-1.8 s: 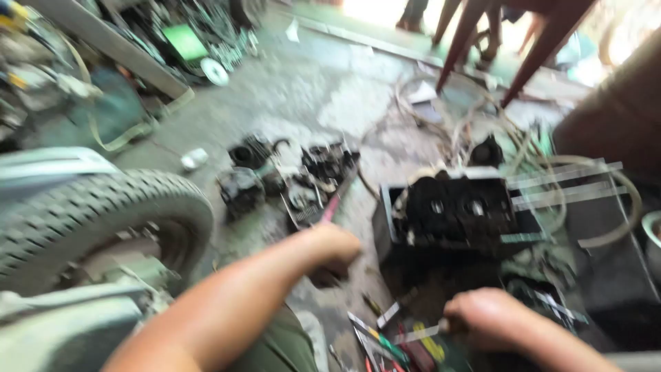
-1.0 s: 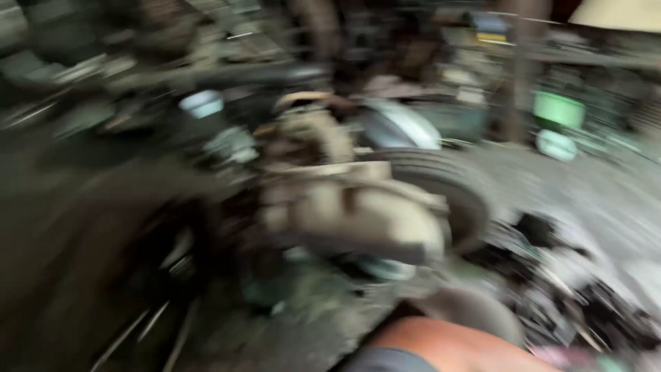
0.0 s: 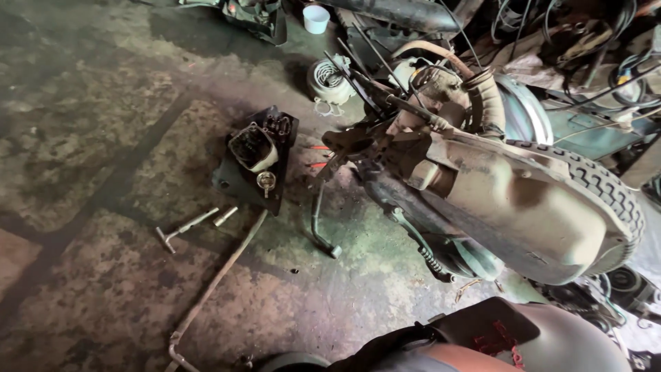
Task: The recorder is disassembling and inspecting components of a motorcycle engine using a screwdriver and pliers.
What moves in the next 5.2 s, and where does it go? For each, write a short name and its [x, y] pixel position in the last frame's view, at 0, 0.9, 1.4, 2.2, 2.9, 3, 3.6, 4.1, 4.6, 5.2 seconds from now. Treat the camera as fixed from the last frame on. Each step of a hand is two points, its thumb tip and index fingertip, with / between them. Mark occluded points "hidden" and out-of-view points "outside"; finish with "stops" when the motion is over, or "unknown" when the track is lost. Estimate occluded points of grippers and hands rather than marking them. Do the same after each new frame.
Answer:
orange-handled circlip pliers: [322, 156] [330, 152] [327, 133] [260, 104] hidden outside outside outside outside outside
left hand: outside [311, 180]/[307, 169] [318, 159]/[309, 158] [272, 145]/[270, 150] outside outside outside outside outside outside
right hand: [567, 318]/[524, 275] [532, 240]/[583, 170] [650, 297]/[635, 311] [504, 259]/[548, 197] outside outside outside outside outside outside

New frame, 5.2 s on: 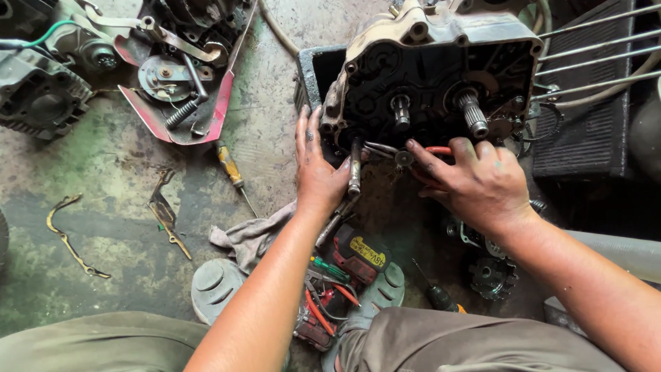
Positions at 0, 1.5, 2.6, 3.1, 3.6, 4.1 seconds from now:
right hand: [427, 196]/[408, 143] [427, 194]/[406, 142] [426, 186]/[402, 142] [417, 166]/[401, 140] [425, 179]/[399, 143] [423, 186]/[400, 138]

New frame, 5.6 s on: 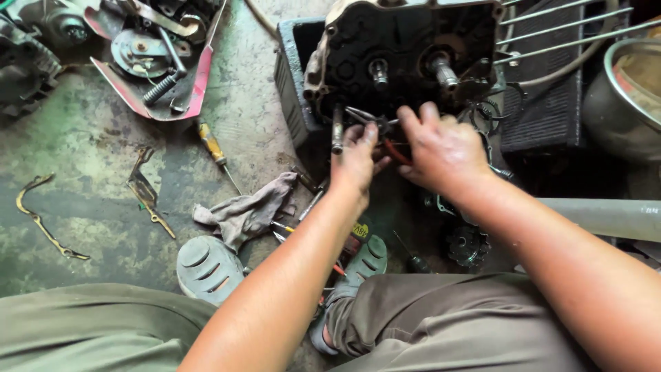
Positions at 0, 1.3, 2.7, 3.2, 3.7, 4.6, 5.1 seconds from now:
left hand: [372, 124]/[376, 129] [350, 120]/[367, 119] [352, 122]/[363, 126] [355, 122]/[365, 127] [356, 123]/[368, 126] [359, 123]/[371, 132] [357, 125]/[368, 132]
right hand: [406, 172]/[406, 111] [400, 125]/[384, 145] [399, 118]/[400, 149] [400, 118]/[399, 145] [405, 114]/[395, 147] [406, 124]/[401, 152] [402, 120]/[397, 150]

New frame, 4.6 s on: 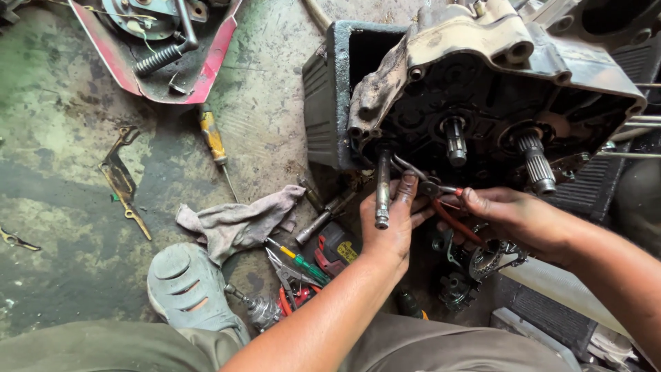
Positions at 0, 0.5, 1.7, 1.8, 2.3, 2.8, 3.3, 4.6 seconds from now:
right hand: [464, 191]/[440, 210] [462, 187]/[437, 207] [463, 191]/[443, 211] [461, 193]/[444, 215] [466, 182]/[442, 208] [471, 178]/[437, 211] [470, 190]/[452, 212] [469, 180]/[444, 212]

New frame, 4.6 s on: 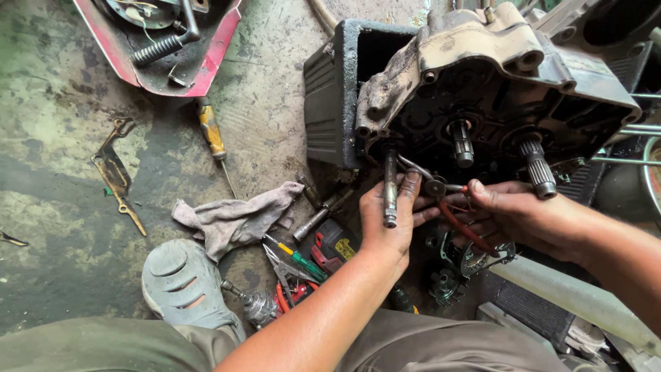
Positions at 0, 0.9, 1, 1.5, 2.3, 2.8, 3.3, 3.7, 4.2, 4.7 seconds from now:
orange-handled circlip pliers: [439, 190] [436, 193] [434, 192] [432, 194] [425, 195] [419, 193] stops
yellow-handled screwdriver: [216, 146] [216, 146] [216, 146] [216, 146] [216, 146] [216, 146] [219, 123] [307, 88] [362, 90] [356, 101]
left hand: [416, 174]/[418, 181] [418, 177]/[420, 183] [417, 176]/[418, 183] [415, 176]/[419, 184] [412, 176]/[414, 185] [316, 176]/[301, 167] [232, 147]/[204, 129] [314, 90]/[293, 69] [362, 119]/[332, 58] [348, 108]/[314, 53]
right hand: [471, 181]/[444, 212] [466, 181]/[430, 220] [464, 180]/[430, 221] [462, 191]/[427, 230] [459, 194]/[419, 230] [456, 189]/[416, 229] [454, 195]/[414, 231] [451, 196]/[412, 234] stops

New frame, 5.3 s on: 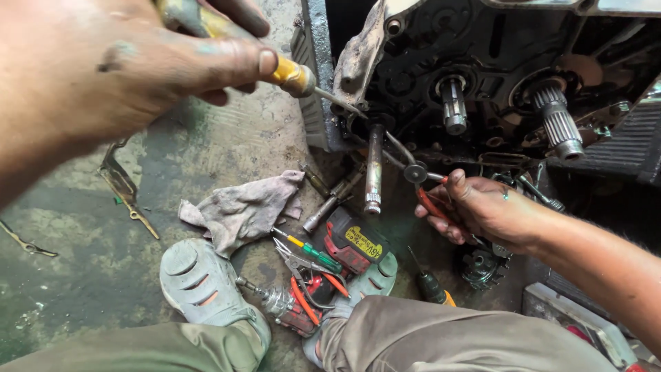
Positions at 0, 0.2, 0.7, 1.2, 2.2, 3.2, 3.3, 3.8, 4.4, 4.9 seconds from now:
orange-handled circlip pliers: [417, 176] [417, 174] [414, 177] [414, 176] [428, 178] [432, 159] [430, 157] [423, 158] [420, 166] [407, 159]
yellow-handled screwdriver: [284, 74] [296, 81] [276, 101] [278, 109] [278, 105] [286, 99] [285, 95] [291, 94] [289, 91] [285, 95]
left hand: [267, 48]/[261, 41] [281, 89]/[257, 57] [264, 129]/[248, 92] [257, 134]/[253, 92] [250, 120]/[257, 84] [255, 113]/[255, 72] [260, 111]/[258, 70] [264, 109]/[260, 67] [257, 102]/[259, 64] [265, 108]/[256, 65]
right hand: [457, 172]/[422, 215] [458, 171]/[422, 214] [453, 176]/[419, 214] [454, 176]/[415, 213] [430, 210]/[446, 175] [428, 198]/[490, 181] [424, 193]/[487, 178] [418, 191]/[468, 162] [410, 197]/[454, 163] [405, 197]/[428, 183]

